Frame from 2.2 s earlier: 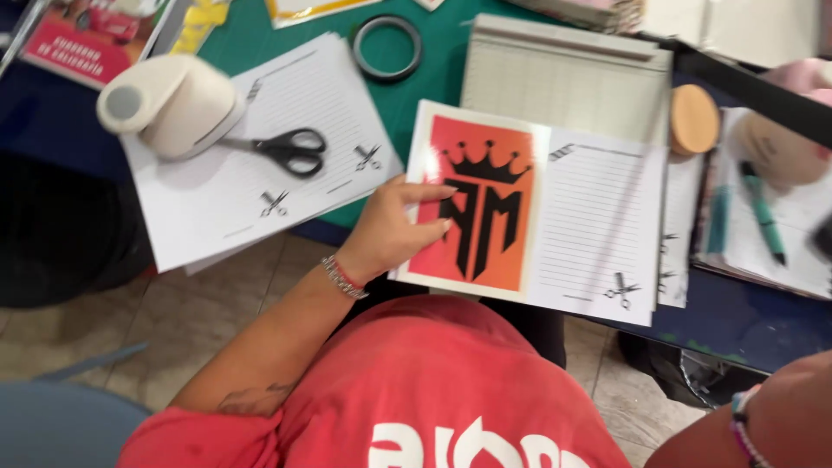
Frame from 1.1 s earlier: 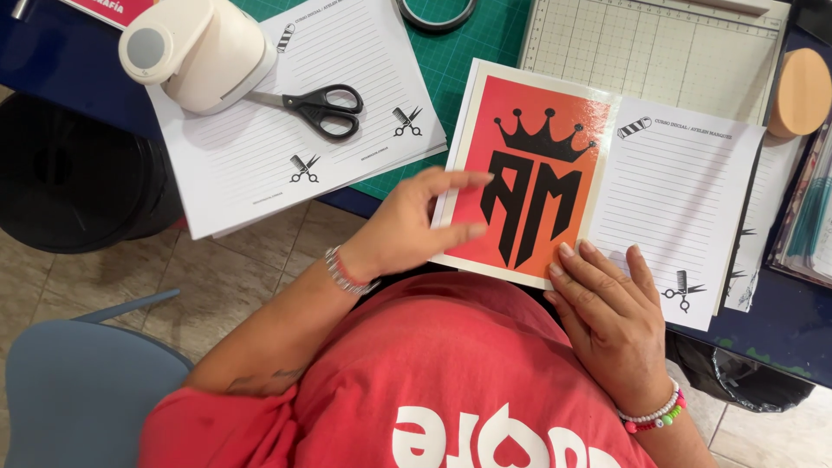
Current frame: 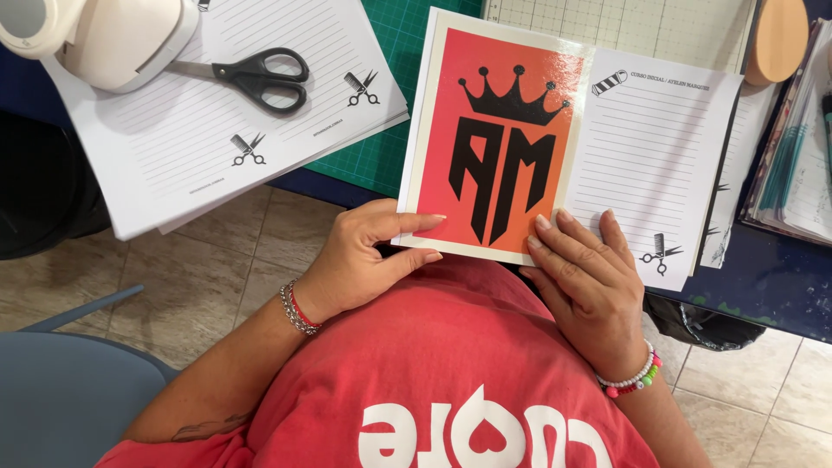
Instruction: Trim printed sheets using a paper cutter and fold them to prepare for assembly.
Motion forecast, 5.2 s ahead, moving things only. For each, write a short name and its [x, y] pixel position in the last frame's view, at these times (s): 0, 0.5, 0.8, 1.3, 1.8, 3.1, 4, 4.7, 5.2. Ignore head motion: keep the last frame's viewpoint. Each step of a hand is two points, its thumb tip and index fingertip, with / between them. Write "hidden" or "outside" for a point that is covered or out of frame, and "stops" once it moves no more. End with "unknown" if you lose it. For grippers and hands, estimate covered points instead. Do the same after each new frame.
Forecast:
red AM crown cover stacked with lined sheets: [556, 147] [555, 144] [554, 146] [551, 161] [547, 159] [561, 160] [557, 167] stops
left hand: [437, 255]/[441, 220] [437, 252]/[439, 218] [437, 255]/[439, 218] [436, 253]/[442, 216] [438, 240]/[442, 191] [462, 112]/[477, 54] [510, 8]/[501, 20] [509, 31]/[499, 27] [438, 31]/outside
right hand: [529, 261]/[528, 241] [529, 259]/[527, 241] [527, 260]/[526, 243] [530, 269]/[528, 242] [529, 265]/[529, 239] [535, 264]/[537, 241] [524, 274]/[541, 245] [513, 267]/[536, 250] [511, 265]/[537, 249]

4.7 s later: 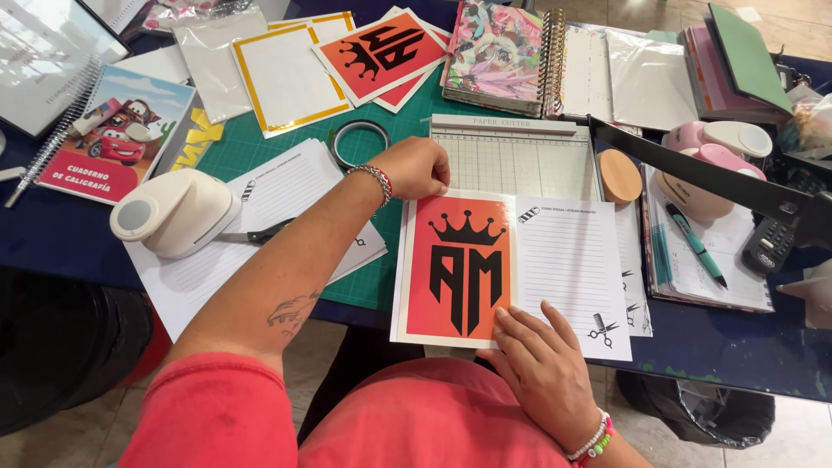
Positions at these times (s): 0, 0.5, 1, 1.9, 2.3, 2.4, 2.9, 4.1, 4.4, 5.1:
red AM crown cover stacked with lined sheets: [497, 273] [496, 270] [494, 268] [497, 264] [494, 265] [493, 265] [532, 243] [591, 233] stops
left hand: [450, 192]/[443, 190] [404, 197]/[407, 179] [417, 231]/[402, 198] [431, 245]/[428, 235] [426, 247]/[394, 203] [426, 247]/[395, 202] [469, 227]/[445, 173] [522, 221]/[500, 168] stops
right hand: [482, 350]/[496, 333] [479, 347]/[496, 331] [478, 346]/[494, 327] [502, 336]/[516, 316] [575, 299]/[614, 262] [578, 298]/[615, 263] [651, 285]/[667, 244] [699, 256]/[713, 234] [682, 267]/[701, 240] [587, 309]/[603, 270]

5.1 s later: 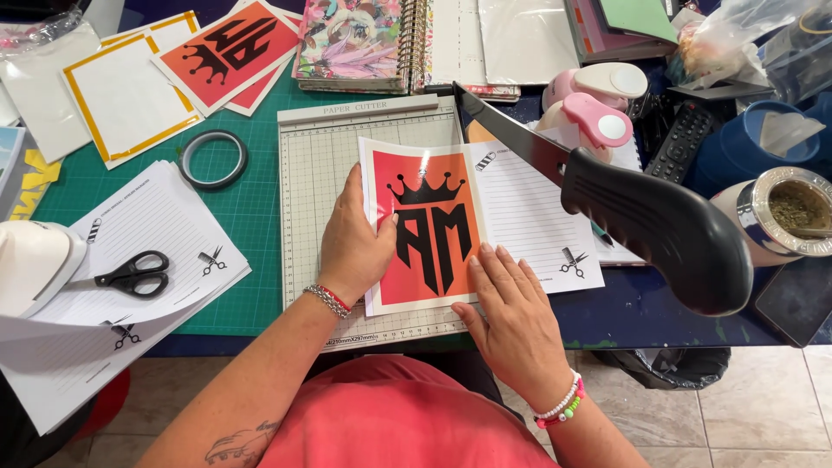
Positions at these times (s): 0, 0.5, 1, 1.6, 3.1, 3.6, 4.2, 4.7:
paper cutter's black blade arm: [582, 182] [582, 182] [582, 182] [582, 182] [582, 182] [582, 182] [582, 182] [529, 277]
left hand: [389, 217]/[355, 168] [392, 218]/[352, 167] [481, 221]/[476, 175] [490, 243]/[473, 175] [490, 272]/[473, 173] [492, 272]/[472, 173] [492, 268]/[470, 173] [489, 272]/[466, 178]
right hand: [456, 306]/[471, 260] [456, 306]/[473, 260] [457, 310]/[474, 263] [486, 308]/[496, 271] [528, 321]/[524, 293] [527, 323]/[525, 294] [610, 314]/[750, 189] [566, 400]/[605, 391]

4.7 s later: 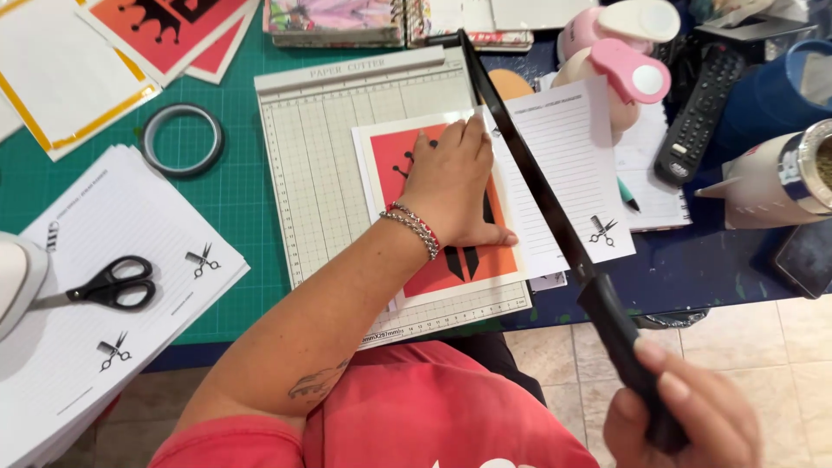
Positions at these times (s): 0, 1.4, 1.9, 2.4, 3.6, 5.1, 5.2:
paper cutter's black blade arm: [578, 260] [575, 267] [575, 270] [572, 272] [565, 277] [563, 285] [567, 284]
left hand: [514, 246]/[483, 142] [521, 247]/[484, 128] stops
right hand: [630, 391]/[678, 385] [626, 390]/[681, 403] [622, 392]/[671, 395] [618, 392]/[661, 391] [599, 392]/[640, 387] [595, 389]/[628, 383] [601, 397]/[632, 367]

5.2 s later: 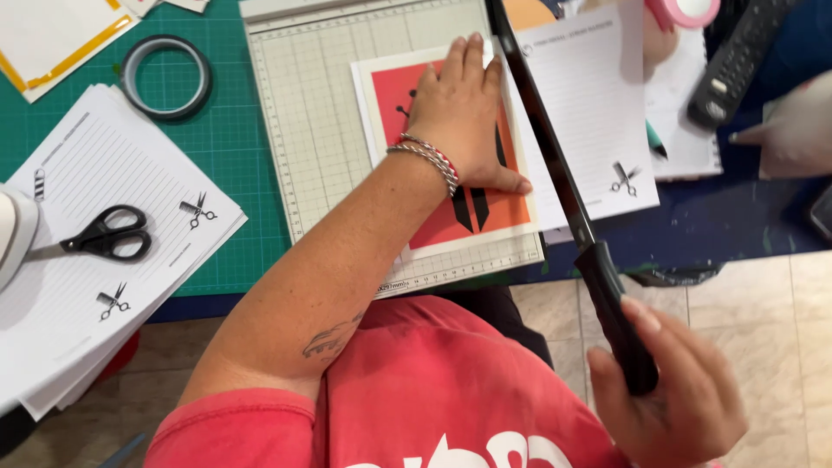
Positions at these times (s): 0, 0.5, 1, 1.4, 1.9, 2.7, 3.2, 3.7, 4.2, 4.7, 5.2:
red AM crown cover stacked with lined sheets: [481, 140] [483, 143] [483, 143] [477, 147] [442, 156] [452, 165] [438, 228] [425, 307] [421, 250] [381, 190] [392, 179]
paper cutter's black blade arm: [581, 231] [586, 219] [585, 208] [557, 204] [554, 210] [565, 296] [565, 296] [565, 296] [565, 296] [559, 207] [691, 134]
left hand: [529, 198]/[496, 60] [526, 195]/[489, 53] [526, 202]/[491, 54] [530, 201]/[494, 54] [531, 202]/[494, 52] [539, 182]/[499, 59] [514, 210]/[488, 122] [463, 280]/[518, 267] [421, 218]/[432, 215] [363, 162]/[374, 153] [375, 154]/[382, 140]
right hand: [611, 348]/[647, 318] [689, 387]/[676, 305] [586, 310]/[613, 256] [561, 307]/[581, 263] [553, 306]/[570, 266] [477, 368]/[471, 332] [494, 291]/[472, 288] [536, 324]/[524, 319] [572, 216]/[560, 159] [596, 322]/[619, 255] [817, 283]/outside

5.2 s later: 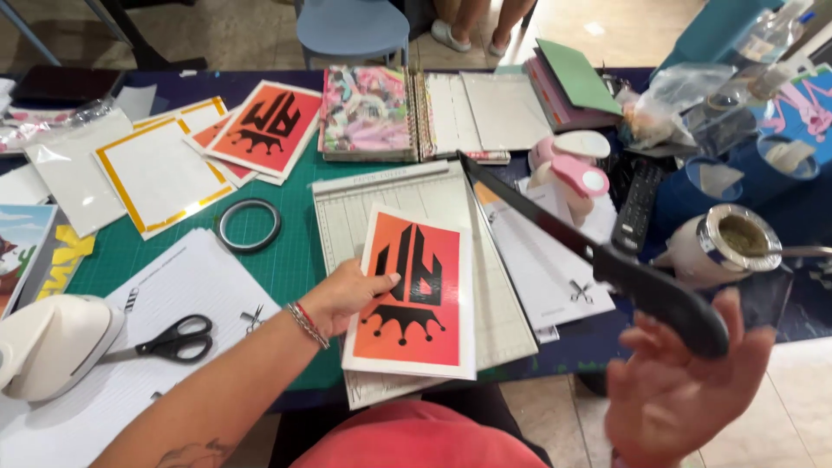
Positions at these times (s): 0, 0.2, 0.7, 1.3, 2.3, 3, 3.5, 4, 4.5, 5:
red AM crown cover stacked with lined sheets: [411, 294] [440, 286] [453, 274] [456, 272] [454, 276] [455, 268] [454, 267] [454, 268] [456, 274] [455, 275]
left hand: [400, 275]/[403, 266] [424, 270]/[422, 266] [437, 256]/[438, 251] [495, 259]/[482, 212] [498, 273]/[481, 217] [512, 295]/[481, 214] [509, 296]/[482, 213] [505, 297]/[481, 215] [511, 292]/[481, 216] [512, 294]/[481, 215]
right hand: [703, 345]/[729, 303] [541, 346]/[550, 319] [509, 297]/[513, 267] [509, 295]/[515, 267] [540, 319]/[531, 306] [538, 320]/[529, 307] [535, 322]/[526, 309] [536, 318]/[530, 302] [512, 284]/[512, 261] [510, 290]/[507, 265]

